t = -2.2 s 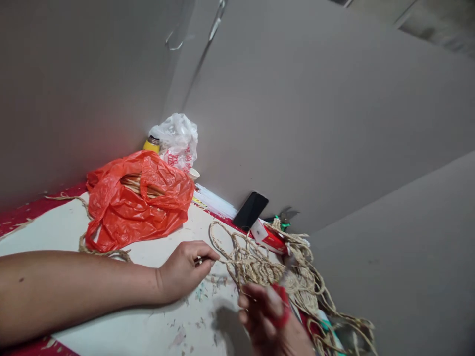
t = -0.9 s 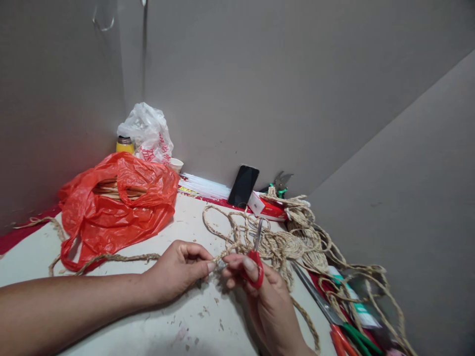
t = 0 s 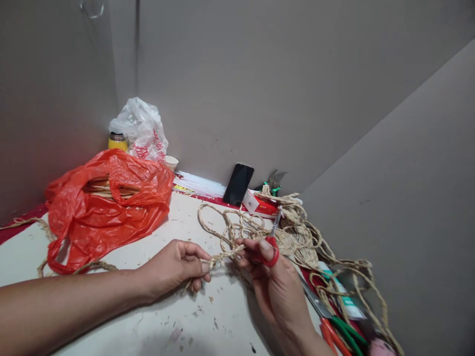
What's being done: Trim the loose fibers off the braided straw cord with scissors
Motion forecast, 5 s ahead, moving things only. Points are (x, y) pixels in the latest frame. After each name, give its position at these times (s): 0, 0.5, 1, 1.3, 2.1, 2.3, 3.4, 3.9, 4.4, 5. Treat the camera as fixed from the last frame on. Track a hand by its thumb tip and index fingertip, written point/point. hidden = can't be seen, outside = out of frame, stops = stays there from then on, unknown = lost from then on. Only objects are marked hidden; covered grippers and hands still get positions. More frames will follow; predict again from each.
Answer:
small red-handled scissors: (272, 241) (266, 242) (261, 243) (263, 242) (287, 230) (239, 255) (216, 268) (228, 263) (232, 263) (230, 267)
braided straw cord: (222, 257) (221, 258) (229, 294) (230, 298) (213, 236) (209, 234) (206, 239) (205, 238) (205, 240) (206, 236)
left hand: (217, 267)/(211, 265) (217, 268)/(210, 267) (226, 305)/(217, 313) (229, 306)/(213, 315) (199, 239)/(195, 238) (196, 234)/(193, 233) (204, 250)/(200, 249) (205, 248)/(199, 242) (201, 249)/(195, 248) (203, 244)/(198, 242)
right hand: (260, 240)/(248, 242) (254, 242)/(242, 244) (260, 245)/(248, 260) (261, 244)/(252, 262) (281, 227)/(268, 242) (236, 262)/(242, 271) (221, 274)/(228, 284) (226, 268)/(241, 291) (229, 270)/(243, 294) (236, 275)/(245, 283)

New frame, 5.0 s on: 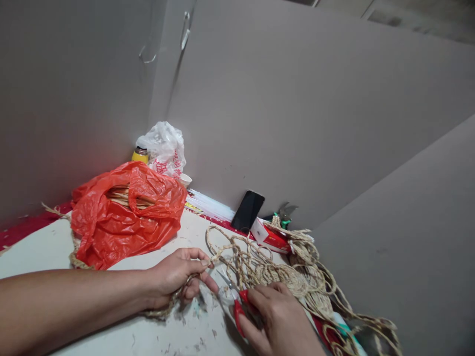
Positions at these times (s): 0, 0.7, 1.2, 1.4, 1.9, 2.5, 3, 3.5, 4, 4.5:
small red-handled scissors: (237, 298) (228, 298) (231, 299) (241, 293) (231, 291) (232, 292) (245, 283) (276, 282) (273, 287) (269, 286)
braided straw cord: (217, 258) (217, 268) (217, 267) (214, 264) (215, 269) (214, 269) (226, 286) (237, 288) (235, 293) (231, 280)
left hand: (215, 266)/(208, 264) (214, 278)/(210, 278) (212, 277)/(210, 274) (210, 273)/(209, 264) (210, 281)/(214, 267) (211, 278)/(213, 265) (224, 290)/(217, 286) (229, 296)/(223, 308) (231, 295)/(232, 313) (223, 285)/(221, 284)
right hand: (242, 308)/(252, 319) (235, 310)/(244, 322) (236, 305)/(247, 325) (241, 298)/(254, 317) (235, 301)/(243, 309) (236, 300)/(244, 308) (232, 284)/(229, 305) (259, 281)/(257, 291) (252, 285)/(254, 301) (251, 288)/(253, 302)

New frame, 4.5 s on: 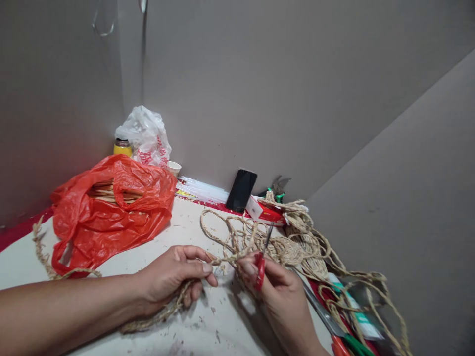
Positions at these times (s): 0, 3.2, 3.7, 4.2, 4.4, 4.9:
small red-handled scissors: (261, 261) hidden hidden hidden (237, 263) (279, 252)
braided straw cord: (223, 261) (209, 250) (210, 253) (214, 265) (220, 276) (236, 278)
left hand: (215, 268)/(214, 267) (207, 260)/(201, 256) (206, 264)/(201, 260) (213, 271)/(208, 268) (222, 283)/(217, 279) (227, 287)/(226, 292)

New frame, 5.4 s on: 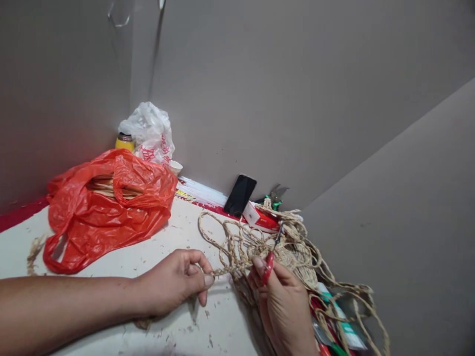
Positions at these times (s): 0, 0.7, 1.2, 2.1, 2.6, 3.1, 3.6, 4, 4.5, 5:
small red-handled scissors: (271, 257) (262, 269) (268, 258) (219, 279) (218, 282) (218, 283) (218, 285) (217, 286) (221, 279) (224, 274)
braided straw cord: (226, 271) (222, 289) (233, 284) (208, 252) (207, 250) (208, 248) (205, 249) (206, 253) stops
left hand: (223, 281)/(213, 282) (210, 307)/(209, 287) (229, 298)/(218, 299) (210, 263)/(206, 254) (210, 262)/(202, 256) (208, 258)/(204, 253) (206, 263)/(199, 256) (206, 266)/(201, 259) (207, 259)/(200, 255) (202, 260)/(202, 253)
right hand: (255, 259)/(254, 266) (241, 272)/(244, 274) (252, 258)/(253, 270) (223, 292)/(233, 301) (222, 292)/(232, 306) (221, 295)/(233, 309) (221, 294)/(236, 318) (221, 297)/(234, 313) (226, 289)/(241, 315) (226, 284)/(238, 306)

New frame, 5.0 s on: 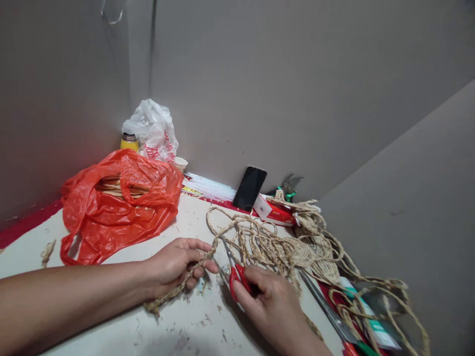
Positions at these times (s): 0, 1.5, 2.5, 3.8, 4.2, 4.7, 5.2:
small red-handled scissors: (235, 269) (263, 264) (229, 269) (230, 271) (231, 272) (226, 275) (240, 269)
braided straw cord: (212, 250) (234, 277) (215, 240) (215, 239) (213, 239) (215, 243) (215, 244)
left hand: (211, 256)/(210, 249) (228, 278)/(223, 281) (209, 247)/(209, 245) (213, 246)/(210, 243) (214, 244)/(210, 242) (215, 251)/(210, 249) (211, 250)/(210, 250)
right hand: (237, 278)/(251, 301) (247, 264)/(250, 283) (234, 279)/(243, 287) (233, 279)/(247, 297) (233, 282)/(247, 297) (231, 284)/(244, 301) (235, 273)/(250, 301)

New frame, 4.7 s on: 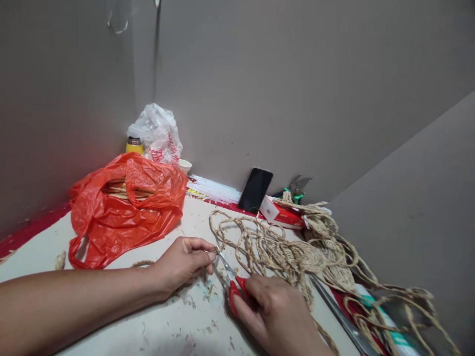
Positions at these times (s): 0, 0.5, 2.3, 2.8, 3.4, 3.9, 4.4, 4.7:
small red-handled scissors: (232, 280) (248, 274) (237, 272) (236, 273) (236, 275) (234, 275) (234, 276) (250, 267)
right hand: (238, 290)/(252, 308) (242, 278)/(259, 308) (244, 284)/(250, 281) (241, 285)/(250, 289) (239, 284)/(251, 303) (239, 286)/(249, 294) (240, 286)/(252, 304) (244, 274)/(255, 298)

